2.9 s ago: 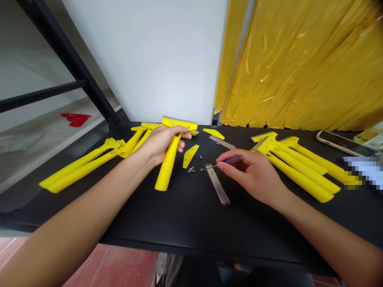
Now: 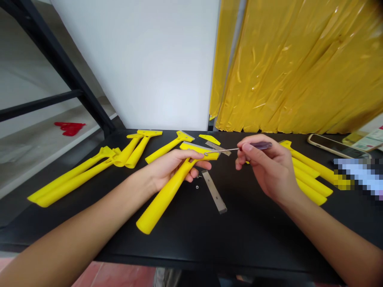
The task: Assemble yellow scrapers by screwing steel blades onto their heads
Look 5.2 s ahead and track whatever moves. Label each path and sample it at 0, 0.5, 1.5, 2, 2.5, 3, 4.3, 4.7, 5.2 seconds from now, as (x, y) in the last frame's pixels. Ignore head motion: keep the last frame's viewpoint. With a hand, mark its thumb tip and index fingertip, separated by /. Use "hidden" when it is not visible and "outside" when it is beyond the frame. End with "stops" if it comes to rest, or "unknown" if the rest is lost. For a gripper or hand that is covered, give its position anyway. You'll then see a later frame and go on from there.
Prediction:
yellow scraper with blade: (177, 179) (177, 179) (178, 177) (178, 173) (187, 157) (183, 152) (183, 155) (183, 153) (180, 151)
small screwdriver: (242, 148) (243, 149) (240, 152) (232, 163) (223, 159) (225, 157) (220, 161) stops
left hand: (205, 157)/(210, 158) (206, 155)/(207, 159) (208, 154)/(208, 157) (204, 154)/(202, 164) (200, 153)/(202, 143) (198, 148)/(201, 139) (195, 153)/(194, 149) (195, 151)/(196, 145) (194, 148)/(195, 141)
right hand: (244, 147)/(241, 147) (246, 147)/(242, 147) (239, 153)/(236, 152) (231, 157)/(240, 171) (223, 160)/(223, 162) (226, 156)/(225, 166) (221, 158)/(220, 169) (221, 159)/(220, 173) (222, 158)/(227, 174)

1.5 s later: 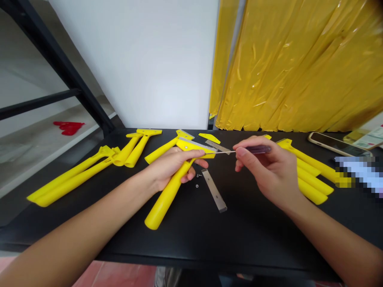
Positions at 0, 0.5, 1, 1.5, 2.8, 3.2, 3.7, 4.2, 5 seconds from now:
yellow scraper with blade: (178, 176) (177, 172) (187, 156) (183, 151) (182, 154) (183, 152) (180, 150) (183, 151) (256, 156)
small screwdriver: (241, 151) (234, 160) (225, 156) (228, 154) (222, 158) (221, 158) (226, 157) (226, 159) (283, 160)
left hand: (208, 153)/(208, 156) (204, 152)/(202, 163) (200, 152)/(202, 141) (198, 147)/(201, 138) (195, 152)/(194, 148) (194, 150)/(195, 144) (194, 147)/(195, 140) (192, 147)/(197, 137) (158, 125)/(155, 126)
right hand: (239, 152)/(236, 150) (231, 156)/(240, 170) (223, 159)/(223, 161) (226, 154)/(225, 165) (221, 156)/(219, 167) (221, 158)/(220, 172) (222, 157)/(227, 173) (224, 157)/(232, 173) unknown

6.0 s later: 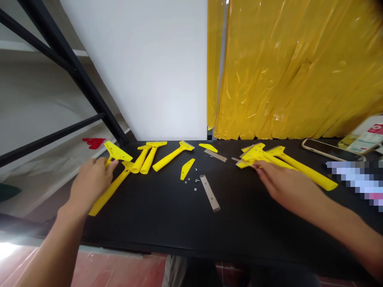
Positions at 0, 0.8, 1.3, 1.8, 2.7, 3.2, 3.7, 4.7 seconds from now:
yellow scraper handle: (107, 163) (188, 155) (163, 158) (163, 163) (167, 168) (168, 167) (174, 174) (174, 175)
small screwdriver: (254, 167) (225, 180) (220, 182) stops
steel blade: (210, 193) (210, 193) (210, 193) (210, 193) (212, 193) (212, 192) (217, 163) (199, 161)
left hand: (120, 162)/(111, 170) (196, 141)/(194, 147) (183, 146)/(180, 149) (186, 148)/(185, 155) (192, 157)/(189, 163) (193, 158)/(188, 164) (200, 166)/(194, 170) (203, 165)/(197, 175)
right hand: (258, 171)/(255, 167) (210, 166)/(207, 168) (217, 158)/(218, 158) (218, 213)/(202, 174) (214, 204)/(203, 180) (205, 172)/(206, 176) (207, 145)/(208, 147) (198, 161)/(199, 160)

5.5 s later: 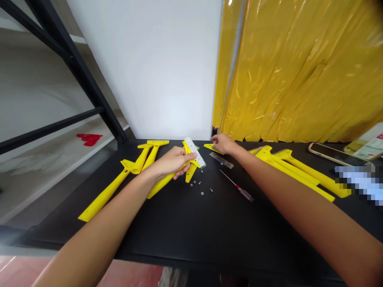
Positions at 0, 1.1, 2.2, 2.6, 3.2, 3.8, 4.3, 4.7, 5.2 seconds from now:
yellow scraper handle: (174, 172) (183, 182) (188, 184) (187, 185) (187, 184) (180, 171) (180, 174) (188, 178) (193, 186)
steel blade: (196, 152) (208, 161) (216, 164) (216, 165) (215, 164) (196, 145) (200, 147) (205, 149) (208, 152)
yellow clamp plate: (212, 147) (216, 162) (214, 169) (214, 169) (212, 168) (195, 148) (197, 150) (203, 153) (206, 157)
left hand: (200, 155)/(189, 167) (212, 166)/(205, 175) (218, 173)/(211, 180) (214, 171)/(206, 183) (217, 168)/(209, 180) (197, 147)/(197, 160) (202, 148)/(199, 166) (207, 153)/(206, 170) (213, 159)/(213, 176)
right hand: (207, 142)/(209, 139) (214, 166)/(213, 164) (210, 175)/(219, 178) (209, 176)/(219, 179) (209, 173)/(215, 176) (212, 186)/(206, 186) (202, 194)/(199, 197) (213, 169)/(211, 172) (216, 168)/(214, 169)

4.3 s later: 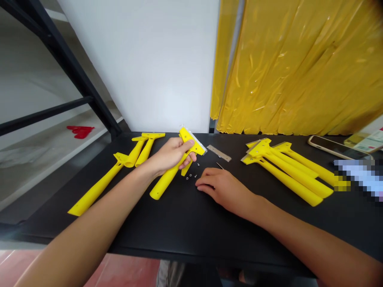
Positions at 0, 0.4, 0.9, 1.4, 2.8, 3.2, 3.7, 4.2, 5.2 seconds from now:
yellow scraper handle: (175, 167) (183, 171) (188, 179) (187, 181) (202, 157) (200, 155) (174, 156) (175, 158) (177, 160)
small screwdriver: (221, 167) (221, 167) (221, 167) (221, 167) (221, 167) (221, 167) (234, 173) (233, 168) (225, 167)
steel blade: (196, 140) (201, 141) (204, 144) (204, 145) (217, 145) (216, 146) (189, 124) (192, 127) (194, 132)
yellow clamp plate: (193, 142) (198, 145) (201, 149) (201, 151) (213, 147) (212, 147) (187, 129) (190, 132) (192, 137)
left hand: (198, 140)/(195, 159) (204, 145)/(202, 163) (210, 151)/(209, 169) (210, 153)/(208, 168) (209, 166)/(217, 156) (205, 161)/(216, 153) (188, 132)/(179, 132) (189, 135)/(183, 136) (189, 139)/(185, 138)
right hand: (198, 187)/(195, 190) (210, 162)/(208, 165) (213, 160)/(210, 162) (211, 161)/(212, 159) (217, 155)/(217, 160) (221, 146)/(218, 158) (241, 172)/(243, 176) (236, 171)/(240, 175) (222, 170)/(221, 171)

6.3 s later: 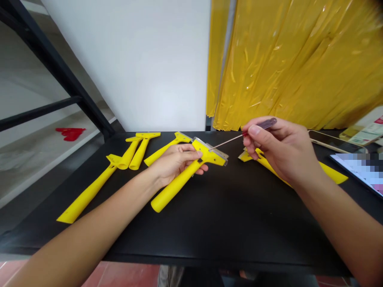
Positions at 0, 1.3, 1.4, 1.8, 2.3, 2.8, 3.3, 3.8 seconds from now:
yellow scraper handle: (186, 174) (188, 182) (188, 181) (188, 178) stops
small screwdriver: (247, 133) (241, 142) (241, 142) (242, 147) (241, 152) (239, 163) (238, 165) (235, 167)
steel blade: (213, 149) (219, 159) (219, 159) (216, 156) stops
yellow clamp plate: (209, 154) (216, 163) (216, 163) (213, 160) stops
small screw: (209, 151) (205, 158) (205, 158) (205, 158) (203, 156) stops
left hand: (205, 155)/(201, 154) (210, 161)/(210, 162) (210, 163)/(210, 163) (211, 160)/(206, 160) stops
right hand: (250, 131)/(245, 132) (243, 143)/(240, 143) (243, 145)/(239, 143) (243, 152)/(238, 152) (240, 161)/(237, 158) (240, 172)/(235, 174) (240, 175)/(232, 177) (242, 178)/(233, 180)

